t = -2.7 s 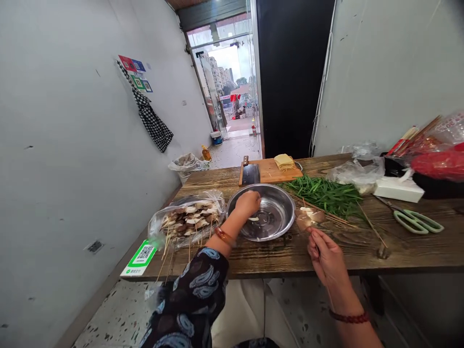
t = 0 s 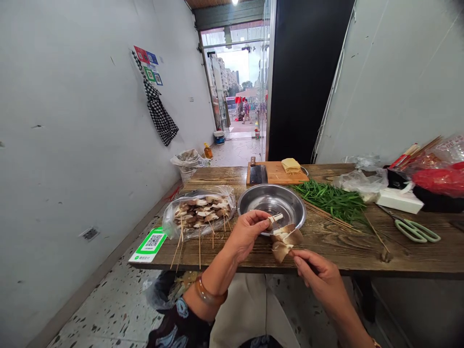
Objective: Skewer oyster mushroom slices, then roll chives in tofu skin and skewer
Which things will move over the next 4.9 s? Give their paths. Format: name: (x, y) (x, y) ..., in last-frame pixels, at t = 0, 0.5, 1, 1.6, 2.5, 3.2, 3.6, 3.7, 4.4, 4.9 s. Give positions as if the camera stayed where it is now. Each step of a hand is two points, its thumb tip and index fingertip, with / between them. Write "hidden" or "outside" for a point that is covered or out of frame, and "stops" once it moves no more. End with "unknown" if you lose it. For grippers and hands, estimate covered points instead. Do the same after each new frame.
bamboo skewer with oyster mushrooms: (286, 242) (283, 244) (282, 245) (283, 260) (320, 247) (305, 247) (301, 247) (300, 250) (291, 251) (290, 248)
oyster mushroom slice: (273, 219) (265, 215) (265, 219) (274, 244) (313, 233) (297, 233) (293, 233) (292, 235) (281, 238) (282, 233)
small oyster mushroom slice: (257, 216) (257, 216) (257, 216) (257, 216) (257, 216) (279, 211) (280, 216) (275, 212) (275, 216) (280, 217)
left hand: (271, 222)/(270, 218) (263, 218)/(261, 216) (263, 222)/(263, 221) (270, 244)/(270, 246) (257, 216)/(257, 213) (295, 216)/(289, 210) (291, 219)/(287, 213) (287, 218)/(283, 208) (280, 215)/(275, 214) (278, 219)/(276, 218)
right hand: (295, 259)/(288, 256) (293, 261)/(285, 259) (290, 261)/(283, 259) (293, 277)/(284, 277) (331, 264)/(322, 260) (317, 264)/(307, 261) (313, 267)/(303, 262) (312, 269)/(303, 263) (301, 270)/(292, 267) (299, 265)/(291, 262)

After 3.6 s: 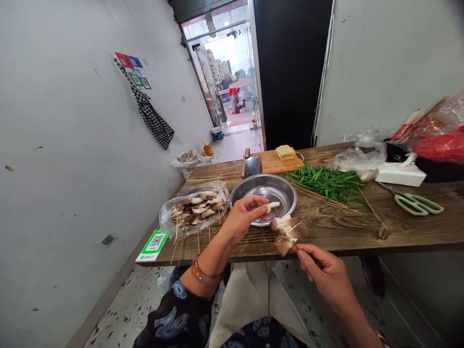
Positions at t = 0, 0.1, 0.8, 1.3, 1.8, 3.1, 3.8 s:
bamboo skewer with oyster mushrooms: (288, 235) (287, 238) (278, 240) (278, 236) (274, 238) (233, 239) (233, 259)
oyster mushroom slice: (280, 222) (279, 224) (268, 228) (270, 223) (267, 225) hidden hidden
small oyster mushroom slice: (270, 206) (264, 203) (261, 207) (264, 207) (261, 208) (225, 222) (226, 239)
left hand: (271, 209)/(270, 203) (268, 208)/(267, 199) (261, 206)/(259, 205) (259, 210)/(260, 209) (256, 211)/(254, 211) (203, 227)/(219, 227) (215, 245)/(230, 247)
right hand: (299, 253)/(291, 249) (298, 255)/(290, 250) (286, 257)/(280, 254) (285, 253)/(280, 250) (282, 254)/(277, 251) (249, 257)/(250, 253) (248, 278)/(245, 275)

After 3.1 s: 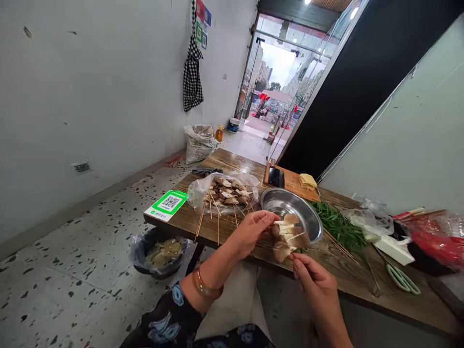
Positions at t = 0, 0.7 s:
bamboo skewer with oyster mushrooms: (289, 240) (293, 259)
small oyster mushroom slice: (288, 220) (292, 237)
left hand: (277, 217)/(281, 222) (296, 241)/(295, 247)
right hand: (295, 262)/(288, 258) (299, 282)/(288, 277)

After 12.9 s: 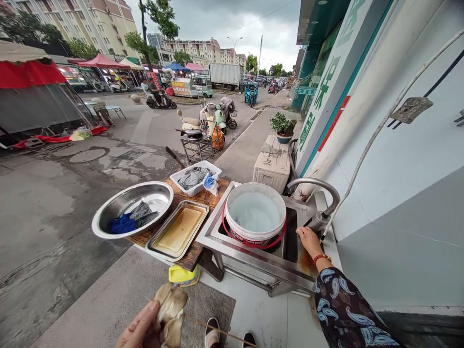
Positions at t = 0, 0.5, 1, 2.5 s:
bamboo skewer with oyster mushrooms: hidden hidden (168, 317) outside

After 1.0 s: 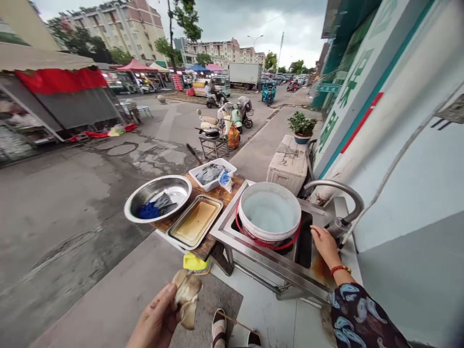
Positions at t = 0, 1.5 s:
bamboo skewer with oyster mushrooms: (186, 296) outside
left hand: (181, 287)/(185, 284) (84, 331)/(101, 336)

